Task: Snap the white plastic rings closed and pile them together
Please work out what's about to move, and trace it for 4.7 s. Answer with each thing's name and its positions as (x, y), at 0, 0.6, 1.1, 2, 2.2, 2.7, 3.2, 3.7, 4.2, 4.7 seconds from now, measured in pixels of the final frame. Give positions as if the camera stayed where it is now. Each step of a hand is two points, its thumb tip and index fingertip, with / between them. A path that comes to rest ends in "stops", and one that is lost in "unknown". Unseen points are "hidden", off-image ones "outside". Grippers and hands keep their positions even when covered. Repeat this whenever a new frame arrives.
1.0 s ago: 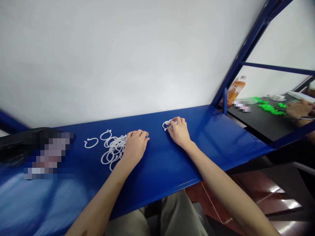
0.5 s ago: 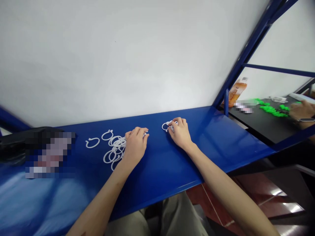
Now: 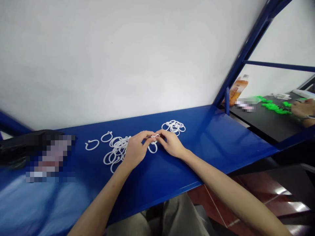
white plastic ring: (154, 140) (157, 145) (160, 138) (157, 141) (159, 139) (174, 129) hidden hidden hidden hidden
white plastic ring: (153, 147) (160, 148) (160, 148) (156, 144) (158, 148) (156, 146) (155, 146) (155, 146) (151, 138) (154, 142)
left hand: (154, 136)/(156, 135) (153, 140)/(154, 146) (164, 151)/(156, 137) (154, 137)/(155, 135) (157, 140)/(160, 142) (155, 141)/(158, 137) (155, 140)/(157, 136) (155, 140)/(156, 138) (152, 135)/(150, 135) (155, 136)/(151, 140)
right hand: (156, 137)/(154, 137) (157, 139)/(156, 142) (160, 134)/(160, 135) (159, 135)/(160, 138) (160, 134)/(161, 136) (175, 122)/(169, 121) (171, 128)/(173, 129) (172, 126)/(173, 128) (154, 140)/(155, 138) (156, 138)/(154, 137)

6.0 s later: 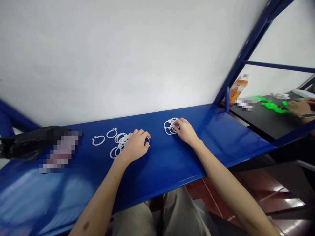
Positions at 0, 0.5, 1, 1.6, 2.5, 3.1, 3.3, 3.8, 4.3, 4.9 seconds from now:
white plastic ring: (146, 140) (151, 137) (155, 134) (163, 142) (176, 136) (176, 136) (176, 136) hidden hidden hidden
left hand: (146, 141)/(150, 139) (149, 132)/(149, 134) (152, 132)/(154, 125) (158, 137)/(157, 137) (141, 133)/(142, 131) (138, 134)/(146, 133) (142, 140)/(150, 135) (151, 135)/(153, 134) (156, 131)/(150, 130) (158, 132)/(153, 131)
right hand: (175, 126)/(173, 125) (160, 134)/(160, 132) (156, 136)/(158, 137) (161, 136)/(160, 140) (177, 123)/(174, 124) (175, 124)/(174, 125) (172, 125)/(171, 127) (159, 137)/(158, 136) (150, 151)/(153, 128) (150, 145)/(152, 135)

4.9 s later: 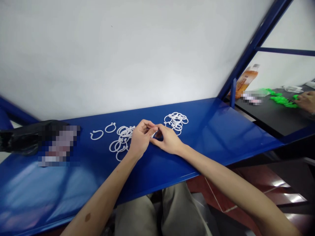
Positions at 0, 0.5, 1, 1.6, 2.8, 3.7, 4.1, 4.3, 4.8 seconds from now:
white plastic ring: (154, 134) (161, 127) (182, 120) hidden hidden hidden hidden hidden hidden
white plastic ring: hidden hidden hidden hidden (161, 124) (161, 128) (158, 133) (158, 135) (158, 140)
left hand: (158, 127)/(153, 126) (152, 125)/(151, 122) (135, 132)/(138, 129) (133, 127)/(136, 125) (149, 131)/(153, 129) (161, 134)/(161, 128) (157, 128)/(155, 127) (156, 128)/(153, 127) (154, 137)/(153, 137)
right hand: (149, 140)/(152, 129) (158, 132)/(156, 122) (178, 119)/(185, 117) (180, 115)/(185, 119) (166, 121)/(164, 119) (162, 129)/(166, 132) (159, 129)/(157, 127) (158, 130)/(158, 133) (158, 137)/(155, 140)

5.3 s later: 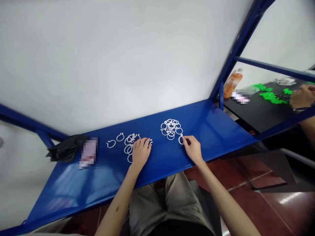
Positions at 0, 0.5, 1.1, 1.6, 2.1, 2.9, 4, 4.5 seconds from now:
white plastic ring: (182, 140) (176, 131) hidden hidden hidden hidden hidden hidden
white plastic ring: (148, 142) (148, 142) (157, 146) (162, 155) (164, 159) (179, 129) hidden hidden
white plastic ring: hidden hidden (139, 148) (139, 148) (139, 148) (139, 148) (155, 142) (152, 139)
left hand: (150, 143)/(150, 138) (148, 152)/(149, 147) (158, 149)/(161, 149) (157, 152)/(157, 152) (158, 156)/(160, 158) (153, 152)/(155, 150) (160, 141)/(162, 140) (152, 138)/(149, 138)
right hand: (184, 136)/(182, 137) (179, 129)/(179, 131) (171, 147)/(168, 143) (162, 150)/(160, 152) (164, 154)/(162, 158) (181, 125)/(181, 125) (177, 132)/(173, 130) (151, 143)/(150, 138)

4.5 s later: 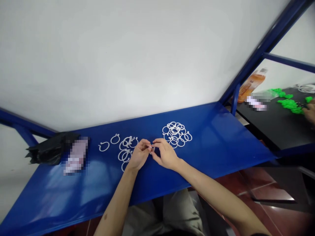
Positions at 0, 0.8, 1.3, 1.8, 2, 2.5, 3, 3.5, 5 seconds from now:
white plastic ring: (152, 148) (158, 145) (186, 133) hidden hidden hidden hidden hidden hidden
white plastic ring: hidden hidden hidden hidden (146, 141) (146, 143) (146, 144) (156, 149) (185, 126)
white plastic ring: hidden hidden hidden hidden (132, 137) (132, 137) (132, 137) (132, 137) (140, 140)
left hand: (152, 147)/(149, 144) (151, 142)/(150, 136) (143, 141)/(143, 137) (145, 140)/(147, 137) (146, 140)/(150, 138) (151, 142)/(153, 140) (147, 138)/(147, 137) (154, 144)/(155, 141) (144, 142)/(144, 140)
right hand: (151, 152)/(150, 145) (154, 150)/(154, 139) (183, 132)/(186, 126) (186, 129)/(187, 126) (188, 128)/(188, 127) (189, 134)/(187, 131) (151, 146)/(151, 144) (159, 144)/(155, 144) (183, 121)/(185, 118)

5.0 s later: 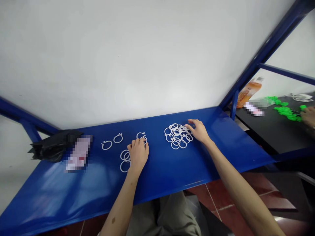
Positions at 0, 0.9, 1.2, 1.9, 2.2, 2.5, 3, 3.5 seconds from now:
white plastic ring: (143, 140) (154, 141) (156, 141) (159, 146) (161, 150) (161, 151) (163, 143) (177, 135)
white plastic ring: (141, 136) (153, 143) stops
left hand: (147, 143)/(146, 141) (150, 140)/(151, 140) (153, 142)/(154, 140) (156, 143)/(155, 142) (157, 146)/(156, 147) (158, 148)/(156, 150) (155, 143)/(156, 141) (157, 144)/(154, 137)
right hand: (186, 124)/(187, 121) (158, 144)/(155, 141) (160, 142)/(157, 140) (160, 143)/(158, 138) (161, 145)/(157, 147) (162, 147)/(157, 150) (165, 140)/(160, 139) (176, 133)/(174, 130)

